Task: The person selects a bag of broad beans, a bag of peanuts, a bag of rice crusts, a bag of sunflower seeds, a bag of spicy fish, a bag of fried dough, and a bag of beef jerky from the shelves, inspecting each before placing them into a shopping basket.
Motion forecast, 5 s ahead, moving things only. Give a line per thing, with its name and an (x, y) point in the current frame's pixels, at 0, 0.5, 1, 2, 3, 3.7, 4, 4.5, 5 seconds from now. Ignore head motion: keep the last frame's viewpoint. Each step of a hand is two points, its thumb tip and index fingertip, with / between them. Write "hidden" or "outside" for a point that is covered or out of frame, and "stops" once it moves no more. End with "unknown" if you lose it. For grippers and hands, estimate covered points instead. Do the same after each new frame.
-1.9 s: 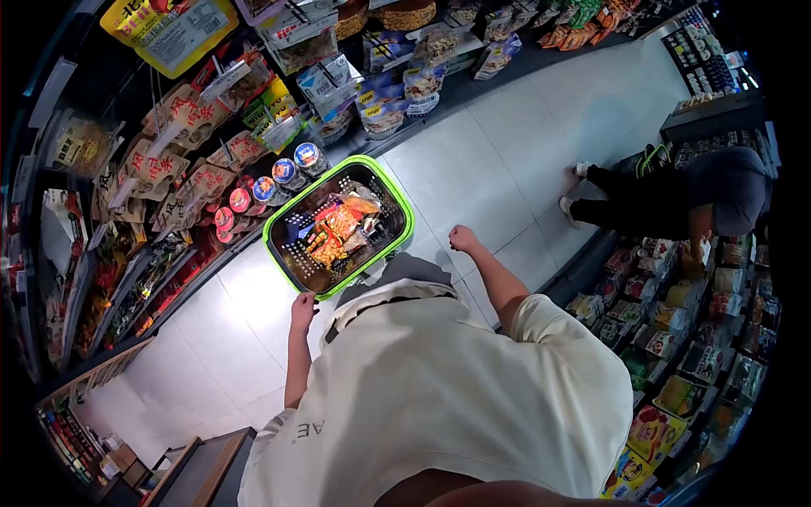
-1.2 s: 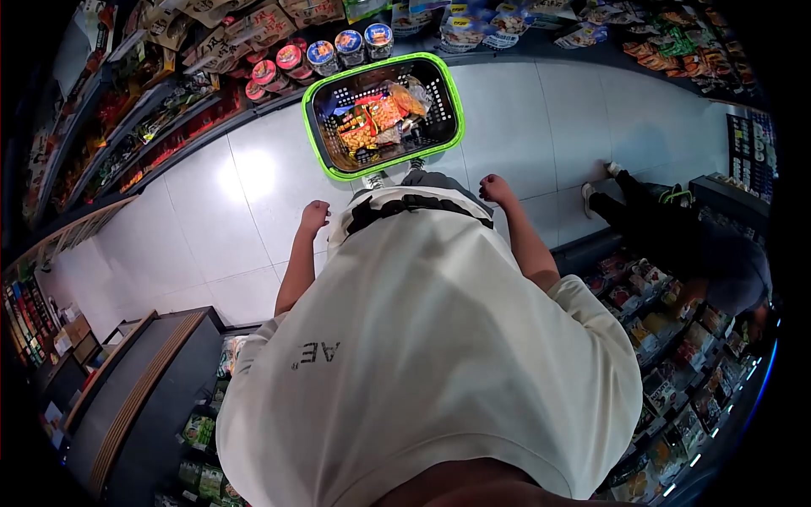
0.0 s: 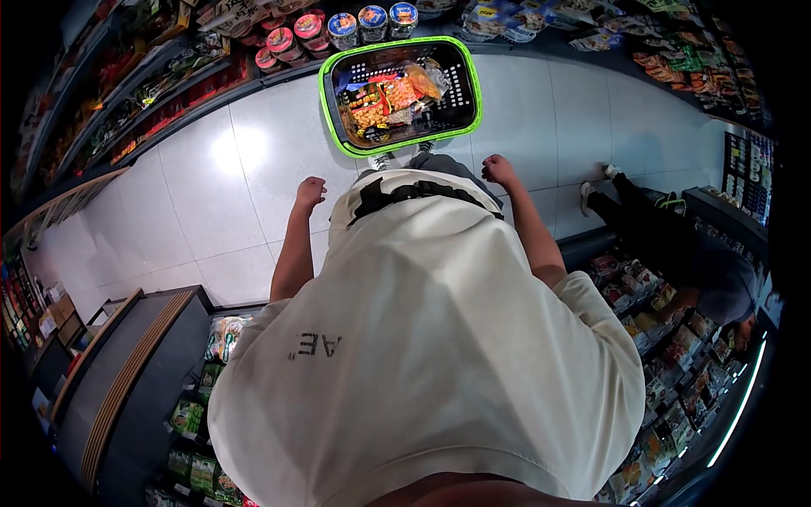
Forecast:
gold bag of broad beans: (369, 110) (369, 110) (369, 110) (369, 110) (371, 106) (436, 98) (480, 94) (523, 108) (568, 95)
left hand: (321, 181)/(325, 182) (320, 183)/(323, 184) (335, 187)/(338, 189) (350, 197)/(354, 196) (371, 141)/(370, 131) (428, 108)/(418, 78) (444, 109)/(443, 102) (495, 112)/(491, 98) (540, 98)/(529, 91)
right hand: (485, 162)/(482, 163) (485, 158)/(482, 161) (495, 148)/(492, 150) (476, 121)/(475, 123) (381, 98)/(375, 96) (458, 106)/(450, 101) (509, 92)/(506, 84) (556, 116)/(553, 105) (597, 110)/(600, 97)

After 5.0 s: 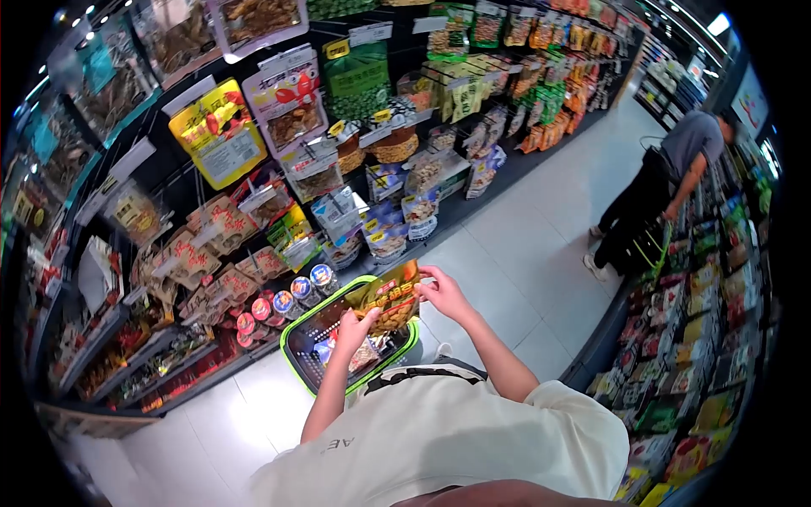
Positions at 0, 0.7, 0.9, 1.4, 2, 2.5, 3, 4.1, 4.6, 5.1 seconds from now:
gold bag of broad beans: (387, 297) (446, 258) (462, 246) (501, 216) (500, 165) (510, 126) (524, 110) (563, 96) (568, 74) (579, 66)
left hand: (376, 312)/(373, 309) (427, 286)/(421, 286) (440, 274)/(434, 275) (468, 230)/(467, 235) (472, 181)/(472, 187) (488, 146)/(489, 152) (509, 131)/(506, 137) (551, 113)/(547, 117) (559, 91)/(557, 93) (572, 83)/(570, 85)
right hand: (418, 285)/(419, 272) (462, 247)/(462, 252) (477, 239)/(476, 242) (510, 215)/(508, 221) (507, 181)/(503, 182) (519, 150)/(515, 152) (527, 130)/(523, 132) (559, 110)/(556, 109) (568, 90)/(565, 89) (581, 84)/(578, 83)

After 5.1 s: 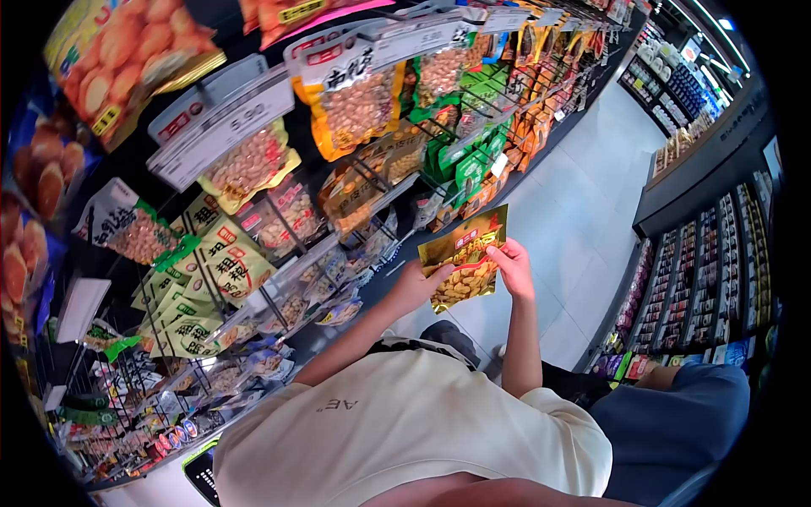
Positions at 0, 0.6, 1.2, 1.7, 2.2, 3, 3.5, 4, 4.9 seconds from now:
gold bag of broad beans: (464, 259) (507, 206) (535, 184) (529, 171) (527, 139) (532, 164) (497, 171) (485, 157) (482, 150)
left hand: (451, 268)/(449, 260) (517, 206)/(512, 202) (553, 181)/(546, 177) (542, 157)/(531, 159) (536, 110)/(533, 121) (539, 148)/(537, 151) (500, 152)/(496, 154) (487, 140)/(482, 142) (483, 132)/(481, 136)
right hand: (489, 249)/(484, 240) (539, 192)/(533, 185) (572, 169)/(565, 167) (565, 156)/(560, 154) (565, 113)/(556, 105) (555, 141)/(548, 133) (521, 140)/(514, 141) (512, 126)/(505, 128) (507, 123)/(500, 123)

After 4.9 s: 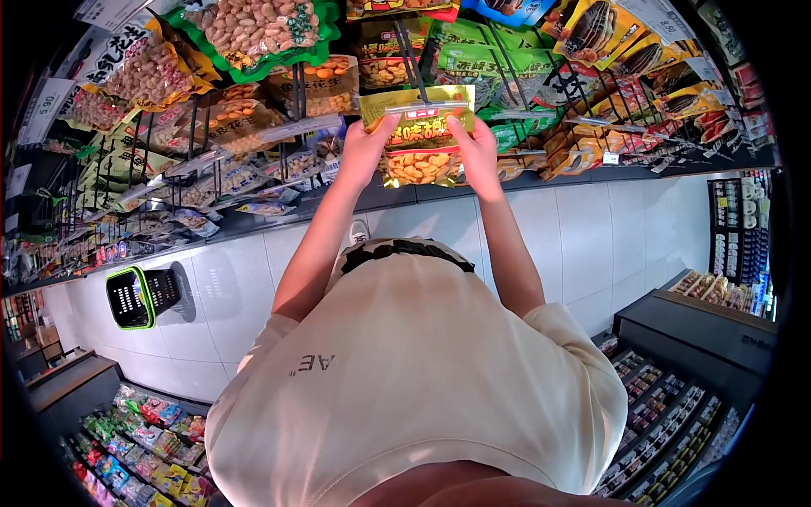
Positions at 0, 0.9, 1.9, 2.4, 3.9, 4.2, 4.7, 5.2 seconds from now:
gold bag of broad beans: (419, 136) (405, 92) (400, 90) (400, 90) hidden hidden hidden hidden
left hand: (394, 116)/(400, 119) (384, 82)/(364, 90) (316, 298)/(317, 297) (277, 293)/(282, 292) (199, 347)/(202, 343) (197, 357)/(200, 354) (170, 361)/(173, 359) (160, 377)/(163, 375)
right hand: (452, 121)/(446, 115) (433, 81)/(434, 78) (420, 236)/(423, 233) (388, 230)/(392, 235) (233, 250)/(239, 249) (213, 259)/(218, 260) (178, 277)/(182, 279) (148, 300)/(152, 300)

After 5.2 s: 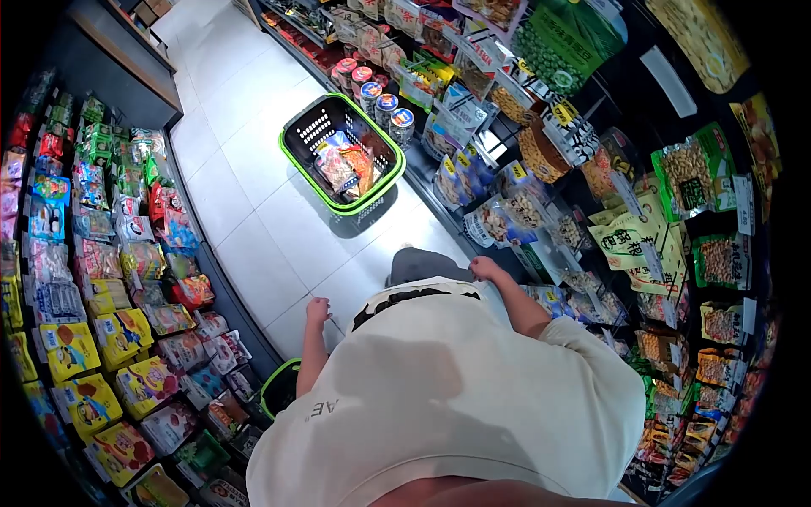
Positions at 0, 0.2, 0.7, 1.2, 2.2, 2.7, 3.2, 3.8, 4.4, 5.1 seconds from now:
left hand: (326, 299)/(329, 299) (321, 307)/(325, 307) (253, 252)/(259, 252) (224, 203)/(230, 203) (242, 117)/(244, 122) (235, 122)/(236, 127) (249, 118)/(250, 123) (293, 137)/(293, 141) unknown
right hand: (469, 266)/(470, 270) (452, 253)/(453, 258) (376, 197)/(378, 204) (338, 163)/(342, 168) (276, 209)/(277, 214) (297, 194)/(294, 197) (306, 196)/(304, 199) (332, 179)/(336, 180) unknown

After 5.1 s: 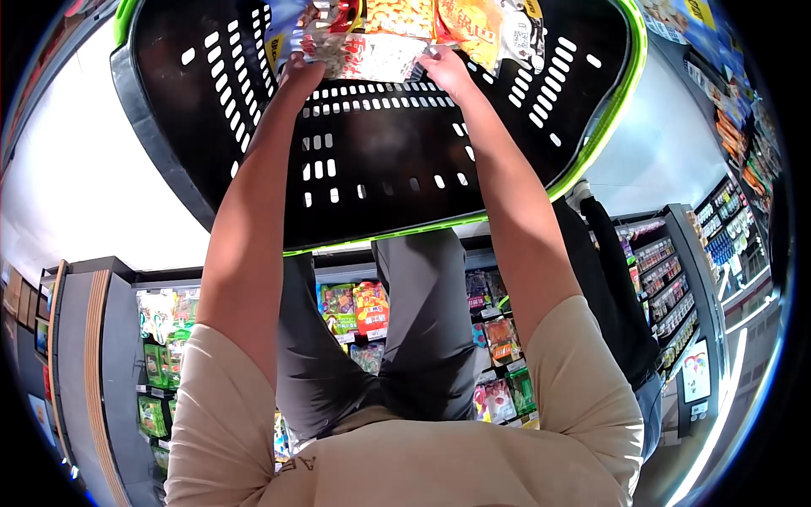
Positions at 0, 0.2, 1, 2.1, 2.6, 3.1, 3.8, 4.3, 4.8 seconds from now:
clear bag of peanuts: (370, 57) (375, 56) (490, 352) hidden hidden hidden hidden hidden hidden
left hand: (320, 63)/(307, 57) (339, 67)/(336, 64) (313, 328)/(377, 311) unknown
right hand: (415, 57)/(423, 52) (419, 57)/(419, 54) (577, 401)/(557, 395) unknown

